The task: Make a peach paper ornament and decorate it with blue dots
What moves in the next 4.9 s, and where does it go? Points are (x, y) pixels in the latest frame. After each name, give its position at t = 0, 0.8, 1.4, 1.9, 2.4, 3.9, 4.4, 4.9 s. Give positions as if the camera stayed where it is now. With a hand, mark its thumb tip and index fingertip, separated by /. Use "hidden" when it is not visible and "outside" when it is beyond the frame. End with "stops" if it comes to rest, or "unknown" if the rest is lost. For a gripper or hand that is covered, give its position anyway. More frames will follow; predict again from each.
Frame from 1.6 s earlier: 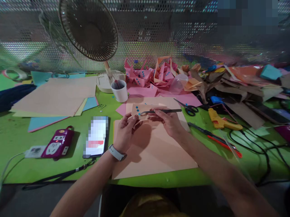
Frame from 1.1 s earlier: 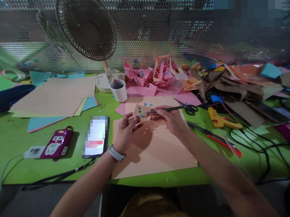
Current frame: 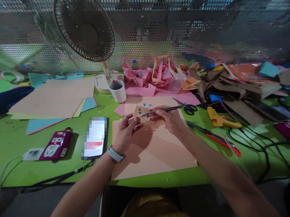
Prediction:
peach paper strip with blue dots: (147, 113) (146, 116) (140, 113) (141, 113) (142, 114) (145, 114) stops
left hand: (139, 118)/(135, 116) (140, 119)/(133, 115) (133, 116)/(129, 114) (134, 116)/(130, 115) (134, 116)/(131, 115) (139, 119)/(132, 116) stops

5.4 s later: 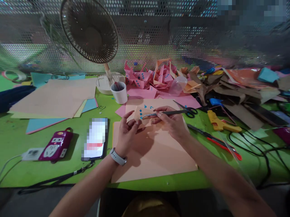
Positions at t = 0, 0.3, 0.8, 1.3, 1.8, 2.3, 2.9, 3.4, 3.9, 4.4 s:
peach paper strip with blue dots: (149, 118) (149, 119) (149, 121) (154, 124) (152, 123) (152, 123) (154, 128) (157, 129) (150, 128) (147, 129)
metal tweezers: (165, 113) (165, 113) (165, 114) (166, 107) (162, 122) (164, 121) (166, 120) (173, 116) (159, 121) (158, 124)
right hand: (156, 112)/(156, 111) (157, 112)/(156, 112) (155, 114)/(155, 114) (159, 110)/(156, 108) (150, 119)/(149, 114) (152, 119)/(150, 113) (152, 117)/(150, 115) (162, 108)/(160, 112) (147, 123)/(150, 126) (147, 123)/(148, 128)

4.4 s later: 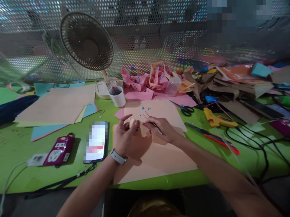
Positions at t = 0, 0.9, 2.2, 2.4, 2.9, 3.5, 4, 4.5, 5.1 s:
peach paper strip with blue dots: (144, 130) (157, 127) (157, 128) (153, 126) (142, 118) (126, 118) stops
metal tweezers: (154, 124) (169, 111) (177, 106) (169, 115) (163, 116) (162, 110) (167, 127) (170, 129) (169, 131)
left hand: (138, 122)/(132, 115) (142, 123)/(136, 114) (137, 122)/(132, 113) (135, 120)/(130, 112) (131, 117)/(135, 118) (136, 120)/(136, 120) (131, 119)/(130, 121) (133, 119)/(132, 117) (135, 120)/(135, 118)
right hand: (144, 124)/(146, 129) (157, 107)/(159, 114) (165, 101)/(167, 108) (157, 116)/(157, 117) (151, 119)/(153, 121) (177, 90)/(156, 105) (159, 126)/(158, 129) (162, 128)/(164, 132) (172, 130)/(169, 131)

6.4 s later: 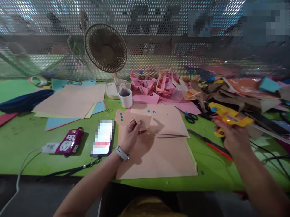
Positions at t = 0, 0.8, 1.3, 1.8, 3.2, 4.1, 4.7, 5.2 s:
left hand: (143, 121)/(144, 124) (146, 123)/(145, 125) stops

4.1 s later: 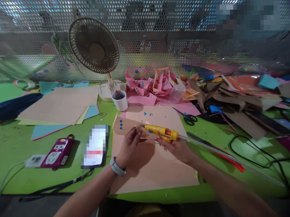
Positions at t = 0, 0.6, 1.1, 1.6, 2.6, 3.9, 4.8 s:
metal tweezers: hidden hidden hidden (171, 140) (171, 140) (165, 111) (169, 110)
yellow hot glue gun: (161, 133) (161, 132) (160, 134) (210, 128) (214, 128) (217, 131) (217, 131)
left hand: (143, 131)/(144, 133) (143, 132)/(144, 132) (142, 131)/(142, 133) (142, 130)/(142, 126) (137, 127)/(137, 126) (139, 130)/(141, 128) (138, 129)/(138, 131)
right hand: (156, 139)/(156, 139) (156, 138)/(153, 134) (158, 138)/(159, 137) (211, 134)/(209, 125) (216, 132)/(214, 125) (157, 111)/(160, 116) (160, 107)/(159, 110)

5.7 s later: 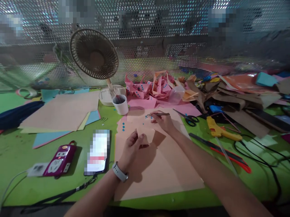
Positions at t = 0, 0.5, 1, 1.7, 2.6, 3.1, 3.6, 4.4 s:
metal tweezers: (158, 115) (160, 113) (159, 115) (164, 112) (166, 127) (166, 128) (166, 128) (171, 129)
right hand: (151, 113)/(152, 114) (154, 112)/(153, 113) (151, 114)/(151, 115) (156, 110)/(155, 112) (156, 126)/(155, 125) (155, 127)/(153, 127) (155, 128)/(153, 127) (159, 123)/(155, 120)

